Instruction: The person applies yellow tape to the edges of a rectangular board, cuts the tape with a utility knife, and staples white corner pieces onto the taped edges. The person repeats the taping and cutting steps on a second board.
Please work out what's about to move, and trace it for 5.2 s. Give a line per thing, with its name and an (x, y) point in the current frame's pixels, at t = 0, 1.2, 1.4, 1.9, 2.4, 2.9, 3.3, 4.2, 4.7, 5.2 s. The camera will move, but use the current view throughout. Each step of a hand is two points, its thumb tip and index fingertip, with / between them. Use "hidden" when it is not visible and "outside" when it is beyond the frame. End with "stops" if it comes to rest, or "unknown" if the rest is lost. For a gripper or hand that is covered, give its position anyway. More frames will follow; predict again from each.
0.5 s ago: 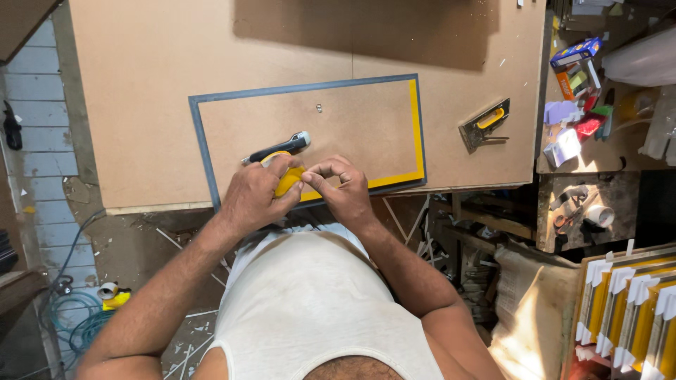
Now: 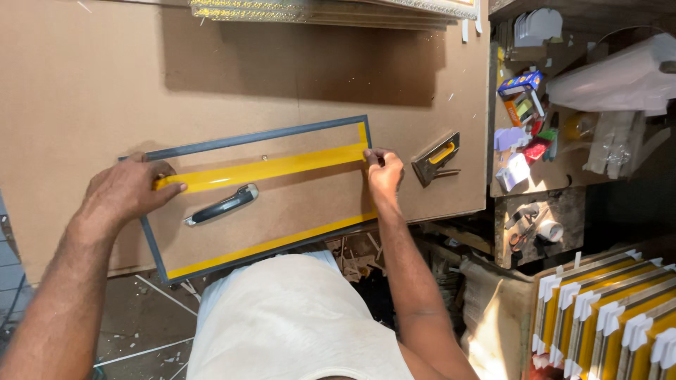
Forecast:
yellow tape roll: (156, 182) (190, 148) (189, 148) (149, 150) (92, 167) (103, 168) (102, 167) (92, 167) (85, 168) outside
black and silver utility knife: (223, 206) (223, 206) (223, 206) (223, 206) (223, 206) (223, 206) (223, 206) (192, 193) (143, 197) (187, 205)
left hand: (181, 189)/(170, 174) (193, 150)/(184, 145) (188, 149)/(182, 144) (166, 159)/(166, 133) (101, 173)/(102, 164) (104, 177)/(109, 166) (102, 176)/(108, 167) (99, 178)/(98, 170) (91, 177)/(98, 166) (16, 170)/(10, 152)
right hand: (365, 142)/(369, 145) (303, 128)/(322, 99) (239, 175)/(258, 119) (284, 138)/(327, 101) (283, 142)/(321, 109) (281, 140)/(319, 107) (256, 136)/(306, 114) (159, 211)/(170, 199) (103, 212)/(121, 205) (145, 217)/(158, 204)

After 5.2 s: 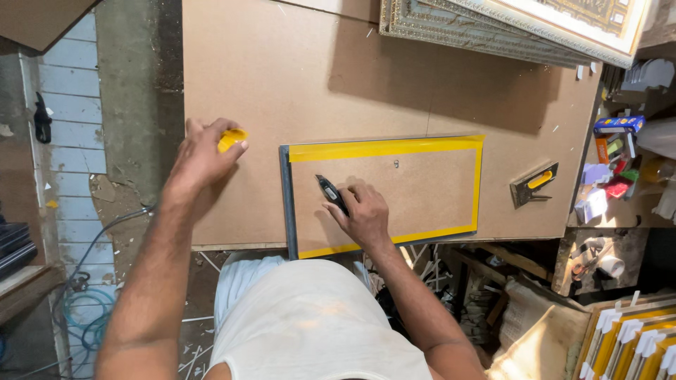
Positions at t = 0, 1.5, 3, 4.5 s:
yellow tape roll: (227, 140) (312, 156) (317, 277) (292, 271)
left hand: (244, 147)/(237, 130) (341, 163)/(321, 138) (336, 276)/(316, 267) (299, 261)/(298, 262)
right hand: (327, 202)/(338, 192) (364, 156)/(361, 150) (339, 251)/(332, 241) (282, 170)/(286, 164)

